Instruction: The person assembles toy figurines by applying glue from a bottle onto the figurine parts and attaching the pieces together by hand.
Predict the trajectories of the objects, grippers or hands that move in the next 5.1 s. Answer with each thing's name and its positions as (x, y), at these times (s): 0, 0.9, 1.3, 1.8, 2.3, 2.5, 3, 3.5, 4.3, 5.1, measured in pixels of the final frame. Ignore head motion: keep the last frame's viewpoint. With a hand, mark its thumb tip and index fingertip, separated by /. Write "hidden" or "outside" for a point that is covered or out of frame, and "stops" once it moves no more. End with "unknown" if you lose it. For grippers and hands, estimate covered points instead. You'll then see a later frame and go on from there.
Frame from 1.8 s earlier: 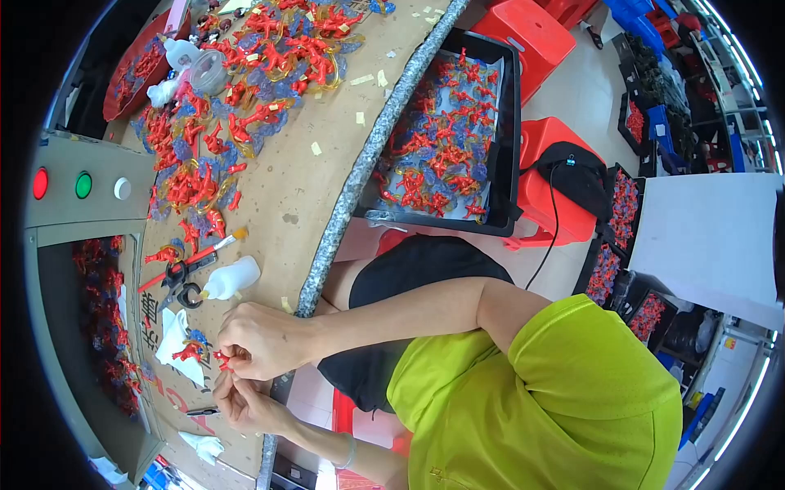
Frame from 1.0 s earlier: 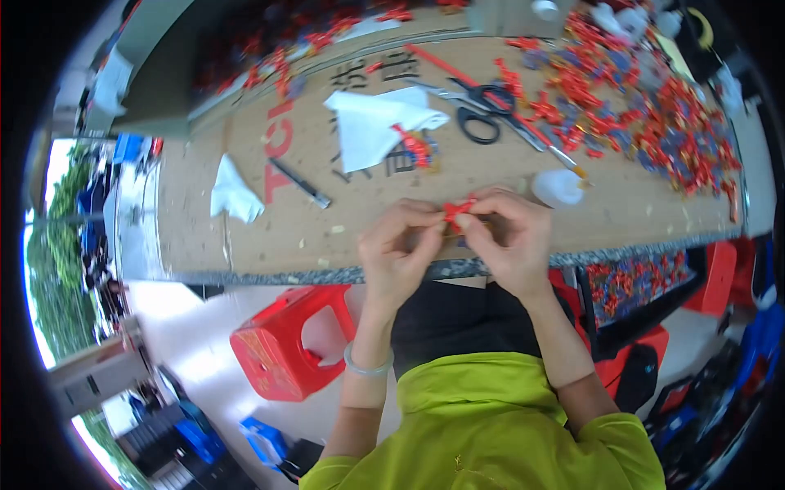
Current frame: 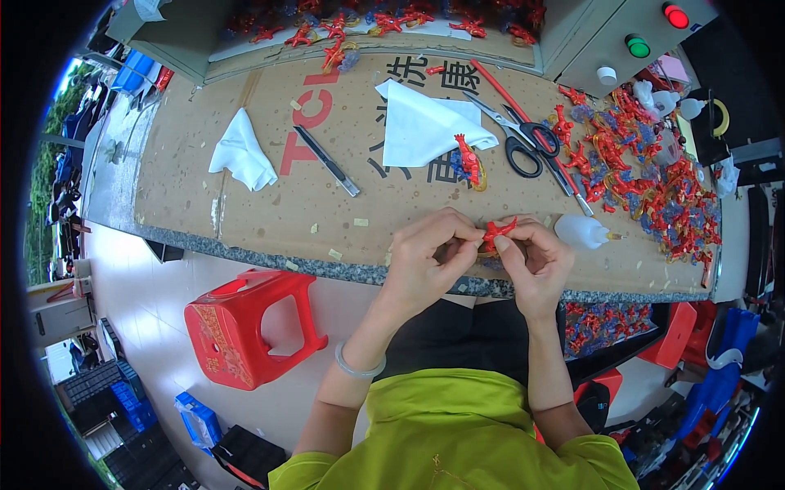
red toy figurine with amber and blue base: (494, 236) (490, 230) (487, 224) (433, 205) (453, 199) (448, 200) (447, 200) (462, 217) (466, 212) (359, 259)
red-handled paintbrush: (535, 132) (535, 132) (535, 132) (535, 132) (535, 132) (536, 127) (574, 92) (638, 279) (607, 274) (364, 168)
left hand: (471, 242)/(474, 237) (469, 232)/(464, 221) (476, 243)/(475, 202) (438, 216)/(454, 192) (462, 216)/(475, 194) (456, 217)/(471, 196) (451, 216)/(470, 197) (466, 234)/(476, 214) (470, 231)/(477, 207) (360, 277)/(375, 253)
right hand: (498, 241)/(502, 238) (491, 256)/(505, 218) (492, 244)/(517, 208) (560, 202)/(552, 186) (579, 190)/(584, 171) (581, 196)/(581, 171) (628, 164)/(623, 147) (571, 255)/(585, 245) (504, 243)/(509, 231) (415, 194)/(409, 165)

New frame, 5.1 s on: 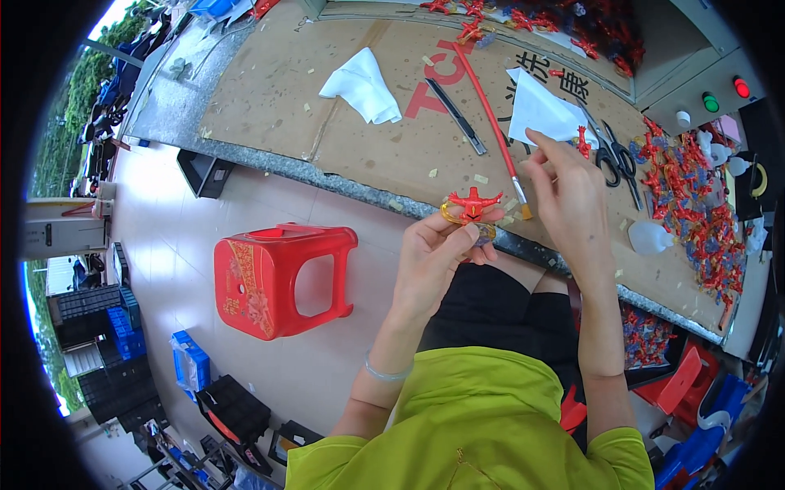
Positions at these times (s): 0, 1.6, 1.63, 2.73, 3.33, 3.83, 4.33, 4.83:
red toy figurine with amber and blue base: (472, 211) (567, 283) (567, 283) (562, 280) (558, 285) (555, 305) (564, 302) (563, 299)
left hand: (470, 227)/(488, 209) (562, 294)/(563, 284) (562, 293)/(564, 285) (550, 283)/(561, 285) (553, 293)/(554, 286) (551, 310)/(551, 299) (558, 305)/(560, 287) (561, 300)/(567, 280)
right hand: (536, 166)/(535, 140) (578, 298)/(577, 267) (578, 298)/(577, 267) (590, 279)/(589, 273) (588, 279)/(588, 268) (568, 283)/(566, 275) (578, 288)/(575, 282) (578, 279)/(575, 269)

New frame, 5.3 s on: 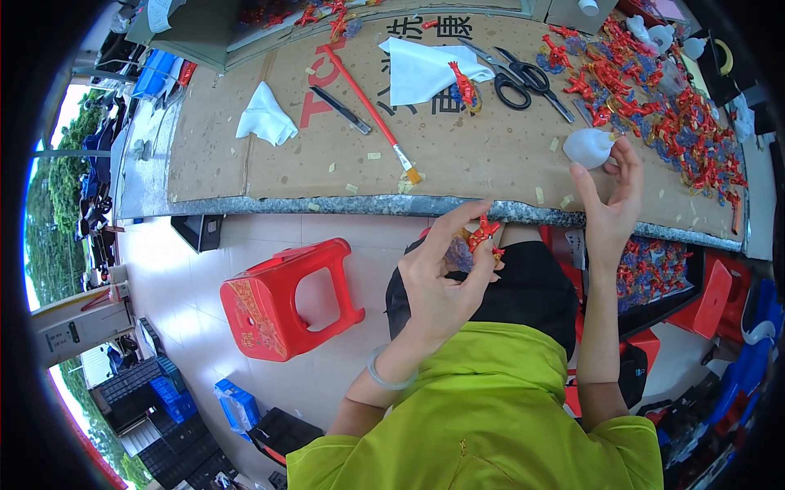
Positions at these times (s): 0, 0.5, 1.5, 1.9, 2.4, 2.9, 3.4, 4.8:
red toy figurine with amber and blue base: (476, 240) (472, 243) (475, 245) (474, 247) (476, 248) (476, 244) (494, 168) (501, 163)
white plastic glue bottle: (589, 148) (591, 217) (572, 239) (570, 242) (566, 253) (566, 250) (613, 176) (581, 156)
left hand: (487, 241)/(486, 208) (480, 246)/(478, 209) (481, 254)/(478, 212) (480, 255)/(479, 213) (477, 249)/(481, 214) (478, 247)/(482, 211) (508, 177)/(509, 143) (507, 166)/(512, 136)
right hand: (579, 165)/(617, 137) (590, 229)/(587, 184) (560, 254)/(565, 221) (552, 258)/(561, 224) (541, 273)/(560, 232) (543, 270)/(562, 228) (591, 195)/(600, 166) (563, 175)/(581, 147)

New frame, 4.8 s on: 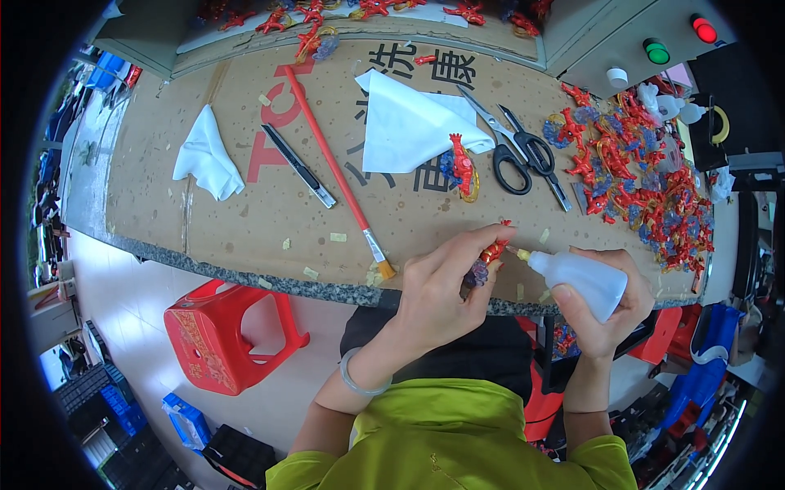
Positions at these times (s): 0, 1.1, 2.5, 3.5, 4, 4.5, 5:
red toy figurine with amber and blue base: (487, 258) (486, 258) (459, 244) stops
white plastic glue bottle: (583, 279) (585, 268) (588, 249) stops
orange lighter: (697, 281) (697, 281) (695, 274) (640, 276) (633, 275) (634, 276) (697, 287)
left hand: (492, 258)/(506, 231) (493, 259)/(505, 230) (464, 245)/(465, 211) (474, 246)/(477, 213) stops
right hand: (556, 288)/(579, 256) (565, 277)/(579, 248) (702, 276)/(706, 278) (663, 253)/(627, 294) (656, 250)/(622, 295) (654, 252)/(622, 298) (697, 292)/(687, 281)

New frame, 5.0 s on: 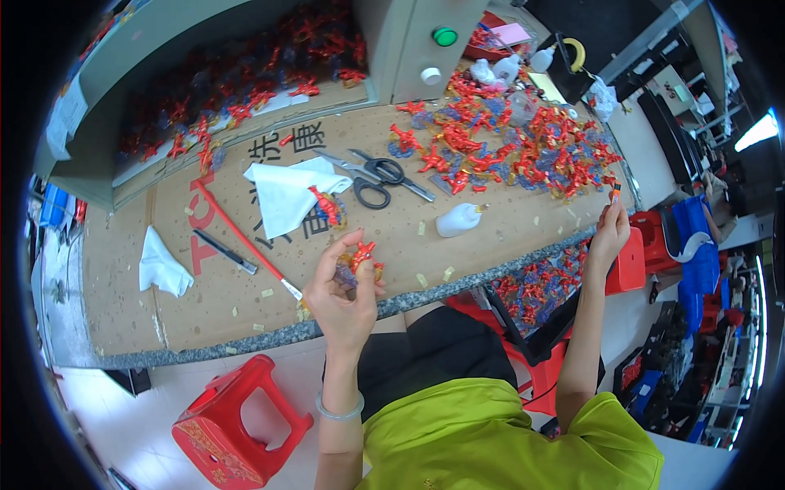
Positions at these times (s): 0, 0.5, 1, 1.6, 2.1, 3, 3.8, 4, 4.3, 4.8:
red toy figurine with amber and blue base: (357, 262) (350, 264) (347, 261) (363, 271) (376, 265) (381, 265) (379, 264) (379, 261) (381, 258) (395, 268)
white plastic glue bottle: (459, 219) (459, 219) (459, 219) (459, 219) (455, 238) (461, 235) (496, 210) (504, 206) (491, 204) (489, 205)
left hand: (367, 260)/(357, 233) (358, 262)/(348, 238) (355, 256)/(342, 232) (371, 266)/(365, 241) (386, 268)/(380, 237) (385, 268)/(383, 239) (387, 268)/(369, 244) (389, 264)/(360, 247) (382, 265)/(369, 250) (390, 277)/(384, 259)
right hand: (616, 202)/(604, 199) (626, 193)/(627, 190) outside/(561, 482) (460, 246)/(495, 207) (452, 247)/(451, 211) (457, 248)/(455, 217) (501, 229)/(493, 194) (501, 218)/(500, 187) (484, 212)/(492, 184) (418, 257)/(415, 242)

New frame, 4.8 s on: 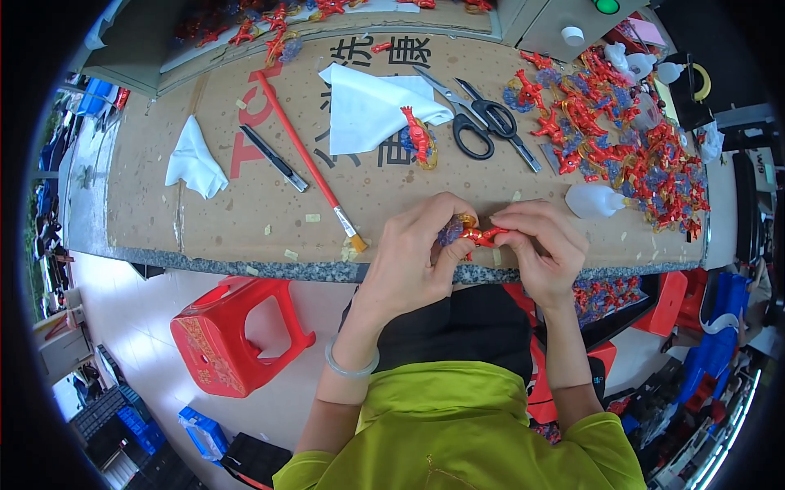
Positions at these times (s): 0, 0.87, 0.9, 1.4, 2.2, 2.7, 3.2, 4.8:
red toy figurine with amber and blue base: (473, 234) (467, 238) (467, 238) (463, 238) (459, 236) (454, 231) stops
left hand: (464, 241)/(465, 219) (457, 244)/(461, 225) (457, 243)/(461, 224) (457, 244)/(458, 225) (459, 237)/(454, 226) stops
right hand: (502, 229)/(507, 213) (497, 236)/(494, 232) (497, 236)/(494, 231) (489, 233)/(490, 230) (483, 231)/(488, 228) (482, 227)/(486, 225) stops

